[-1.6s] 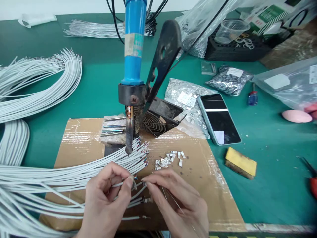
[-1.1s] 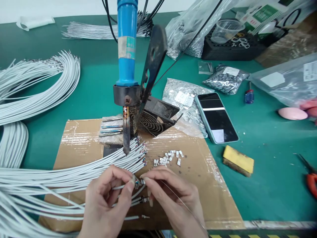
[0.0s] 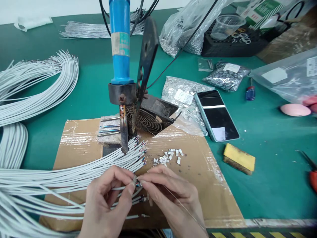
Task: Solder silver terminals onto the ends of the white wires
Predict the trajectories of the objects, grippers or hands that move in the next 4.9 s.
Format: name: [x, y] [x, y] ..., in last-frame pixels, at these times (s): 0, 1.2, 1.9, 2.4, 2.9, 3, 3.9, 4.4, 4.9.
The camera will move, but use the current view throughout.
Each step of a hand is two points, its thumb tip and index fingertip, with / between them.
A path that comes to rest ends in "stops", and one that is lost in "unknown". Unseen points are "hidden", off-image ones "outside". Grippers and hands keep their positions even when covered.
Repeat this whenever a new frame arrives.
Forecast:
white wire: [119, 188] [108, 165] stops
small silver terminal: [139, 183] [129, 156] stops
thin solder wire: [178, 202] [160, 189] stops
left hand: [137, 182]/[133, 191] [124, 157]/[121, 163] [122, 153]/[120, 159] stops
right hand: [141, 181]/[137, 177] [142, 167]/[143, 177] [139, 164]/[142, 175] [140, 163]/[140, 175] [139, 164]/[140, 174] [138, 164]/[140, 175] stops

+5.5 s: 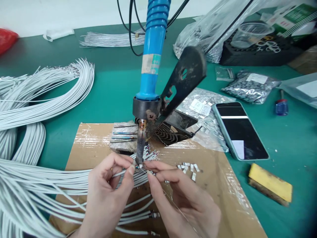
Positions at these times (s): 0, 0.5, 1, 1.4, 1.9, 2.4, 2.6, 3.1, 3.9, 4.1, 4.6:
white wire: [119, 174] [119, 175] [119, 175] [118, 175] [121, 181] [122, 183] [122, 180] [121, 183] [128, 209] [130, 229] outside
small silver terminal: [141, 166] [141, 167] [141, 167] [140, 167] [141, 167] [141, 167] [141, 167] [141, 167] [148, 188] [150, 199] [149, 221]
thin solder wire: [177, 208] [176, 208] [175, 207] [174, 209] [176, 206] [177, 207] [177, 207] [177, 207] [184, 213] [186, 221] outside
left hand: [135, 165]/[134, 173] [136, 168]/[133, 175] [136, 168]/[134, 175] [132, 166]/[133, 175] [134, 172]/[134, 177] [135, 172]/[134, 178] [135, 169]/[133, 177] [135, 173]/[133, 180] [147, 193]/[142, 204] [150, 207]/[143, 216] [150, 231]/outside
right hand: [149, 174]/[152, 186] [149, 175]/[150, 185] [149, 174]/[150, 183] [150, 174]/[149, 185] [149, 173]/[148, 184] [150, 172]/[149, 186] [150, 172]/[150, 186] [150, 173]/[152, 187] [151, 178]/[152, 197] [154, 191]/[153, 208] [154, 212]/[151, 229]

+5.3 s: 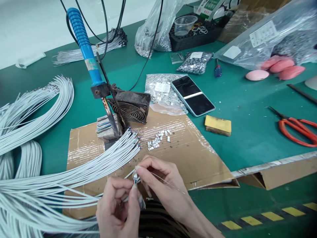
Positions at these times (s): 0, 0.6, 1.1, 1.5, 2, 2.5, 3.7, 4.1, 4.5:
white wire: [124, 200] [123, 199] [111, 165] [107, 155] [107, 149] stops
small silver terminal: [135, 175] [135, 173] [127, 152] [122, 144] [123, 139] stops
thin solder wire: [163, 180] [162, 178] [159, 167] [144, 146] [149, 153] stops
left hand: [137, 183]/[134, 190] [136, 179]/[134, 189] [123, 153]/[121, 160] [115, 144]/[116, 152] [119, 137]/[117, 146] [118, 137]/[117, 146] stops
right hand: [135, 166]/[139, 181] [134, 162]/[139, 179] [156, 144]/[140, 150] [145, 138]/[142, 142] [131, 141]/[135, 150] [129, 143]/[132, 149] stops

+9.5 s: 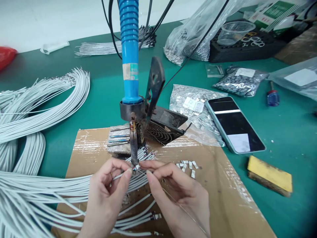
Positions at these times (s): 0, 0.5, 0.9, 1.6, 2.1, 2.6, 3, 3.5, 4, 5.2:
white wire: [119, 176] [119, 181] [120, 187] outside outside outside outside outside outside [126, 234]
small silver terminal: [138, 167] [136, 168] [138, 170] [145, 211] [132, 226] [131, 225] [132, 223] [133, 221] [134, 234] [151, 223]
thin solder wire: [176, 203] [175, 204] [179, 206] outside outside outside outside outside outside hidden
left hand: [133, 167]/[131, 173] [135, 174]/[132, 181] [136, 173]/[132, 181] [141, 225]/[141, 231] outside outside outside outside/[132, 236] outside [148, 228]/[145, 228]

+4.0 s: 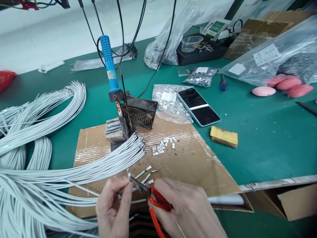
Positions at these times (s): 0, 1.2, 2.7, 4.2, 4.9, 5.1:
white wire: [120, 196] [125, 183] [126, 184] [130, 208] stops
small silver terminal: [129, 174] [142, 173] [140, 166] [141, 186] stops
thin solder wire: [179, 227] hidden [157, 165] [168, 197] stops
red-handled scissors: [155, 202] [265, 141] stops
left hand: [134, 184]/[131, 183] [139, 174]/[138, 179] [138, 169]/[137, 178] [143, 192]/[141, 199] stops

